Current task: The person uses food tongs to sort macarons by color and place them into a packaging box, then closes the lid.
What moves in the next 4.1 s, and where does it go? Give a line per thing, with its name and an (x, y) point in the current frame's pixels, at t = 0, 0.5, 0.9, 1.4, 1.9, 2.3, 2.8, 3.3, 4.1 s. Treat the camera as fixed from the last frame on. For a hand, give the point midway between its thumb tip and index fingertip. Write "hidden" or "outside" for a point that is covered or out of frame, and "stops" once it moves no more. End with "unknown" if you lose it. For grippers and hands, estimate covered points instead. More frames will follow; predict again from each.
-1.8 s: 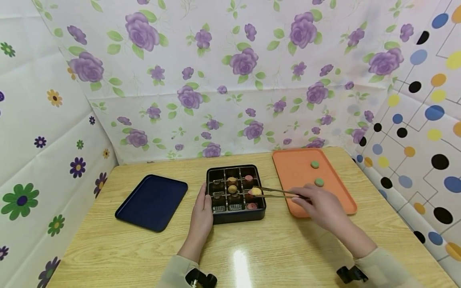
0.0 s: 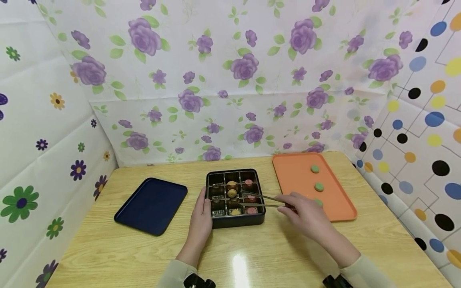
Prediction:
metal food tongs: (267, 201) (283, 197) (298, 195) (317, 196) (330, 203) (333, 203) (338, 205) (341, 207) (342, 210)
right hand: (272, 201) (290, 199) (303, 198) (319, 199) (333, 206) (337, 206) (340, 206) (343, 208) (344, 211)

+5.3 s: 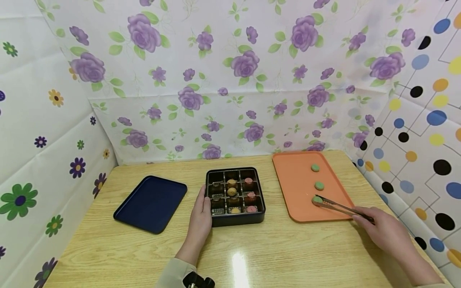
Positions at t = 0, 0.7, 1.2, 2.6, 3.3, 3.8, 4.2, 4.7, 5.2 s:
metal food tongs: (342, 208) (335, 202) (324, 198) (277, 194) (260, 196) (249, 200) (245, 202) stops
green macaron: (317, 199) (310, 193) (298, 189) (252, 189) (235, 194) (223, 199) (220, 202) (218, 204) (218, 211)
right hand: (346, 210) (338, 205) (326, 200) (280, 194) (264, 196) (254, 199) (249, 200) stops

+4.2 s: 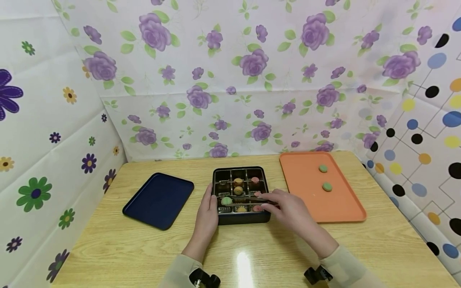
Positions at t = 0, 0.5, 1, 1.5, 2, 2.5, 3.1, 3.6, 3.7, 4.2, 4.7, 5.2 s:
metal food tongs: (252, 202) (250, 202) (249, 202) (248, 201) (262, 195) (271, 189) (291, 185) (304, 185) (309, 184) (321, 182) (333, 183) (343, 186)
green macaron: (226, 201) (225, 203) (225, 210) stops
right hand: (256, 199) (255, 200) (254, 200) (257, 200) (268, 195) (278, 191) (294, 188) (307, 189) (311, 189) (323, 188) (336, 189) (346, 191)

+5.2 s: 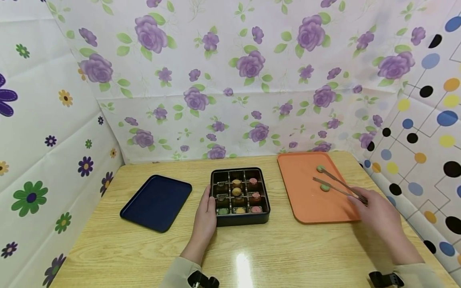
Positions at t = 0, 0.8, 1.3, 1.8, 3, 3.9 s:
metal food tongs: (340, 186) (345, 191) (345, 193) (345, 194) (346, 195) (333, 188)
green macaron: (325, 187) (325, 187) (325, 186) (325, 186) (325, 185) (310, 178)
right hand: (343, 191) (348, 196) (349, 198) (349, 198) (350, 199) (336, 193)

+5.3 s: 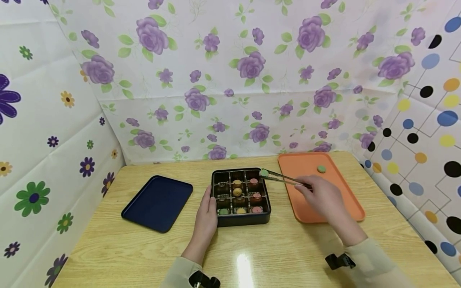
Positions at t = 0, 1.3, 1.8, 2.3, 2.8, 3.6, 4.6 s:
metal food tongs: (287, 179) (250, 187) (247, 189) (245, 190) (245, 190) (253, 185) (279, 178)
green macaron: (264, 173) (228, 185) (225, 188) (222, 190) (221, 191) (223, 197) (223, 197)
right hand: (289, 182) (256, 188) (251, 191) (249, 191) (249, 191) (259, 187) (284, 182)

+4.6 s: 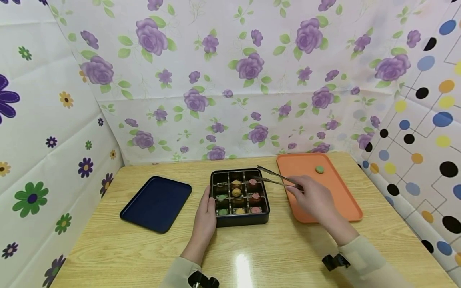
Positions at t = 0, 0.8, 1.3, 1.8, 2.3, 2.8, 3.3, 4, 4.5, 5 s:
metal food tongs: (277, 178) (301, 175) (314, 174) (324, 174) (332, 174) (336, 174) stops
right hand: (282, 182) (306, 180) (317, 179) (328, 180) (334, 179) (339, 180) stops

